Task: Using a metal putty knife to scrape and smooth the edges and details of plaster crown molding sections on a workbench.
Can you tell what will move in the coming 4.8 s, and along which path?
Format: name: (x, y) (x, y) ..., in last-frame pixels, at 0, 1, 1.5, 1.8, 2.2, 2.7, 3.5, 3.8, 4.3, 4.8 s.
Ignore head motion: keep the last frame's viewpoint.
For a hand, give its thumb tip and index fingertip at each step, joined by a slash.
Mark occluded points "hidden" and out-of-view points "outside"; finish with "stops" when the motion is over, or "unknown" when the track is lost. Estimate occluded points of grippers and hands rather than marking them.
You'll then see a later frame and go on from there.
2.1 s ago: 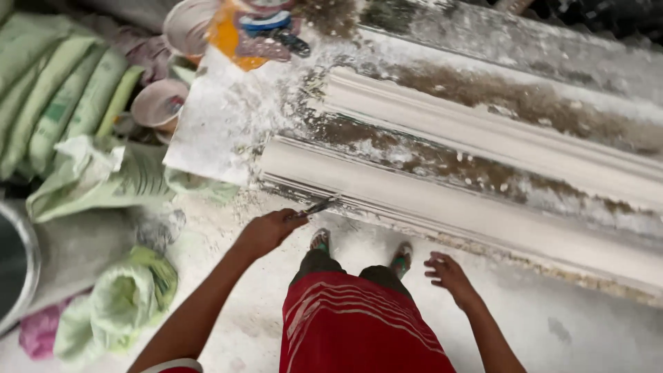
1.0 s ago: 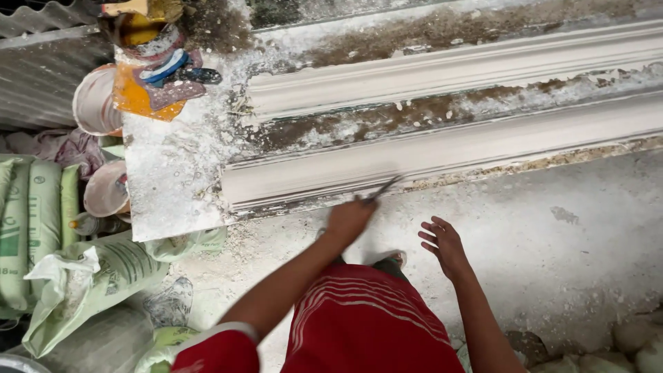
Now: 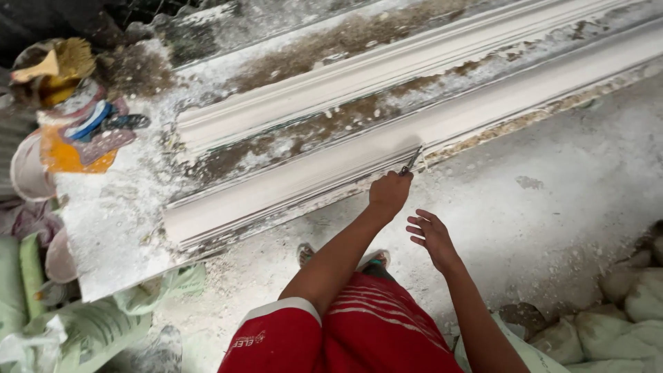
metal putty knife with purple handle: (409, 164) (438, 153) (397, 163) (506, 122) (513, 116) (560, 103) (638, 58) outside outside outside
left hand: (402, 182)/(402, 181) (436, 167)/(436, 167) (385, 182)/(392, 175) (502, 138)/(498, 140) (509, 132)/(509, 131) (554, 117)/(555, 113) (634, 74)/(630, 70) outside outside outside
right hand: (420, 220)/(417, 212) (460, 239)/(452, 232) (492, 239)/(485, 235) (525, 214)/(515, 209) (577, 203)/(568, 202) (589, 145)/(575, 142) outside outside outside outside

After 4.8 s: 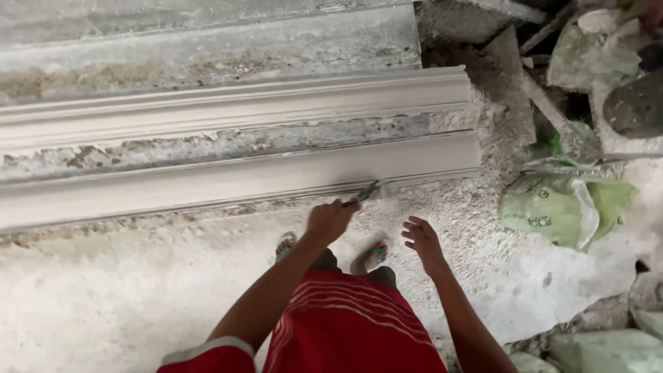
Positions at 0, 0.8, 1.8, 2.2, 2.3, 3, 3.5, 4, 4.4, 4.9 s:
metal putty knife with purple handle: (362, 196) (428, 193) (449, 191) (465, 190) (444, 193) (457, 188) (490, 144) (453, 83) (413, 32) (392, 45)
left hand: (348, 213)/(357, 206) (417, 211)/(425, 204) (433, 209)/(445, 202) (457, 208)/(456, 203) (429, 211)/(439, 201) (448, 211)/(449, 196) (484, 151)/(480, 140) (449, 96)/(445, 88) (407, 41)/(413, 24) (376, 55)/(377, 50)
right hand: (413, 226)/(409, 217) (456, 226)/(450, 219) (498, 237)/(490, 230) (491, 240)/(483, 232) (500, 244)/(491, 237) (509, 245)/(500, 238) (519, 244)/(510, 236) (508, 232)/(498, 226) (469, 216)/(462, 212) (438, 188)/(433, 186)

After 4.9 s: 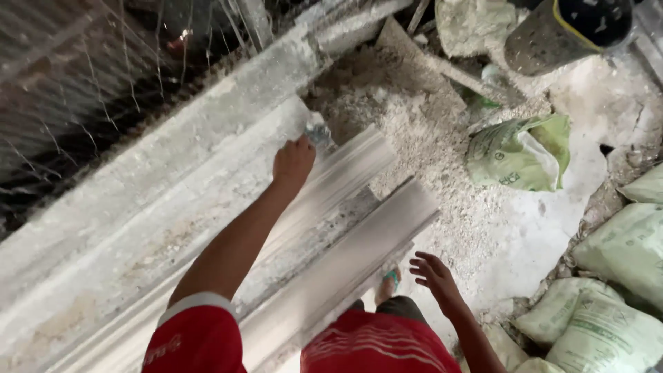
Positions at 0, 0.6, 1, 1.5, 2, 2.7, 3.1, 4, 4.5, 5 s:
metal putty knife with purple handle: (313, 136) (299, 144) (272, 183) (359, 285) (347, 354) (450, 274) (484, 251) (468, 236) (470, 232) (465, 230)
left hand: (302, 152)/(301, 146) (296, 151)/(301, 154) (268, 198)/(273, 190) (373, 307)/(344, 291) (374, 362)/(354, 362) (399, 300)/(381, 279) (386, 266)/(366, 249) stops
right hand: (423, 262)/(417, 254) (414, 259)/(410, 250) (409, 257)/(403, 249) (407, 250)/(395, 248) (374, 289)/(365, 286) (470, 287)/(455, 270) (501, 260)/(489, 249) (483, 245)/(471, 237) (488, 243)/(476, 235) (481, 240)/(469, 233)

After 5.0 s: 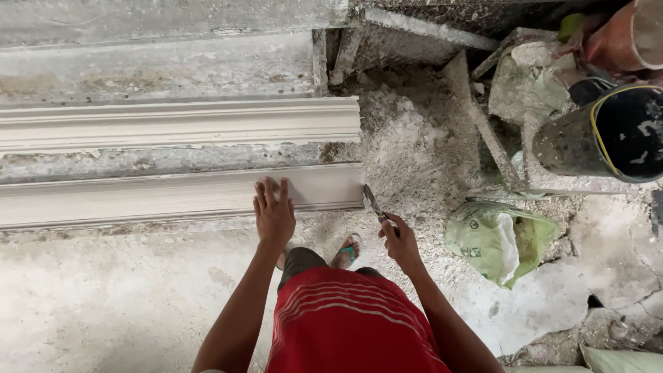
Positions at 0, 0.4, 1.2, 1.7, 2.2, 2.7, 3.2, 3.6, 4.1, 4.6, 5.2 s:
metal putty knife with purple handle: (378, 210) (377, 198) (376, 186) (377, 190) (370, 153) (368, 142) (369, 121) (370, 127) (341, 100) (373, 105) (342, 105)
left hand: (290, 200)/(282, 179) (291, 200)/(283, 179) (291, 200)/(283, 178) (300, 166)/(288, 147) (297, 169)/(292, 153) (296, 167)/(290, 152) (298, 169)/(291, 151) (299, 170)/(292, 152) (298, 169)/(291, 151) (297, 169)/(291, 151) (343, 115)/(354, 124)
right hand: (385, 224)/(382, 217) (385, 210)/(383, 204) (385, 197)/(381, 193) (383, 200)/(379, 196) (374, 160)/(372, 157) (375, 152)/(372, 149) (372, 127)/(370, 127) (376, 130)/(374, 129) (348, 106)/(350, 100) (374, 107)/(377, 106) (352, 124)/(353, 121)

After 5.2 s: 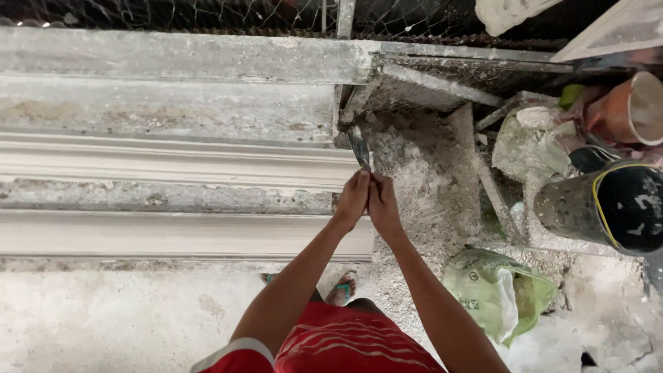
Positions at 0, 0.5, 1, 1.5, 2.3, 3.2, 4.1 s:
metal putty knife with purple handle: (365, 162) (326, 118) (324, 118) (289, 104) (304, 89) (151, 314) outside
left hand: (365, 171)/(373, 179) (312, 126)/(317, 120) (322, 123)/(315, 125) (289, 105)/(277, 110) (296, 100)/(297, 95) (161, 341)/(144, 318) outside
right hand: (374, 183)/(374, 178) (386, 210)/(392, 196) (351, 219)/(352, 211) (343, 225)/(345, 219) (346, 246)/(350, 240) (256, 287)/(257, 279) outside

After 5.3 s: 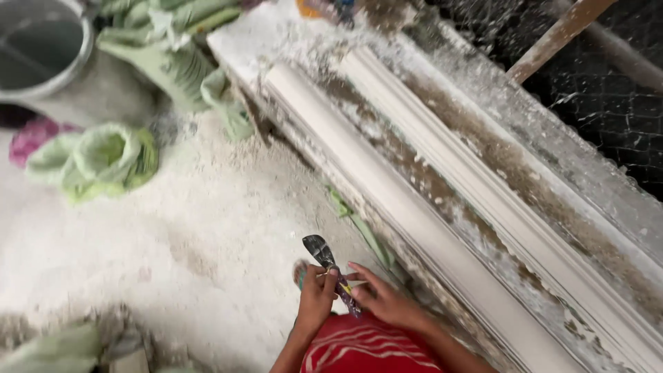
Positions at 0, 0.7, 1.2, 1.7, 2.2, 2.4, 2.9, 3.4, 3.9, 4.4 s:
metal putty knife with purple handle: (333, 269) (404, 154) (390, 67) (397, 72) (383, 59) (373, 51) (373, 37) (377, 5) outside outside
left hand: (334, 271)/(330, 274) (380, 142)/(374, 151) (367, 55)/(371, 42) (382, 78)/(386, 74) (365, 65)/(368, 61) (354, 56)/(361, 52) (364, 31)/(371, 49) (372, 4)/(367, 16) (389, 7)/outside outside
right hand: (355, 287)/(348, 266) (404, 164)/(411, 156) (393, 75)/(397, 70) (404, 70)/(404, 68) (389, 56)/(388, 55) (377, 51)/(378, 49) (378, 37)/(369, 52) (373, 76)/(371, 86) (380, 103)/(377, 109) (404, 157)/(403, 162)

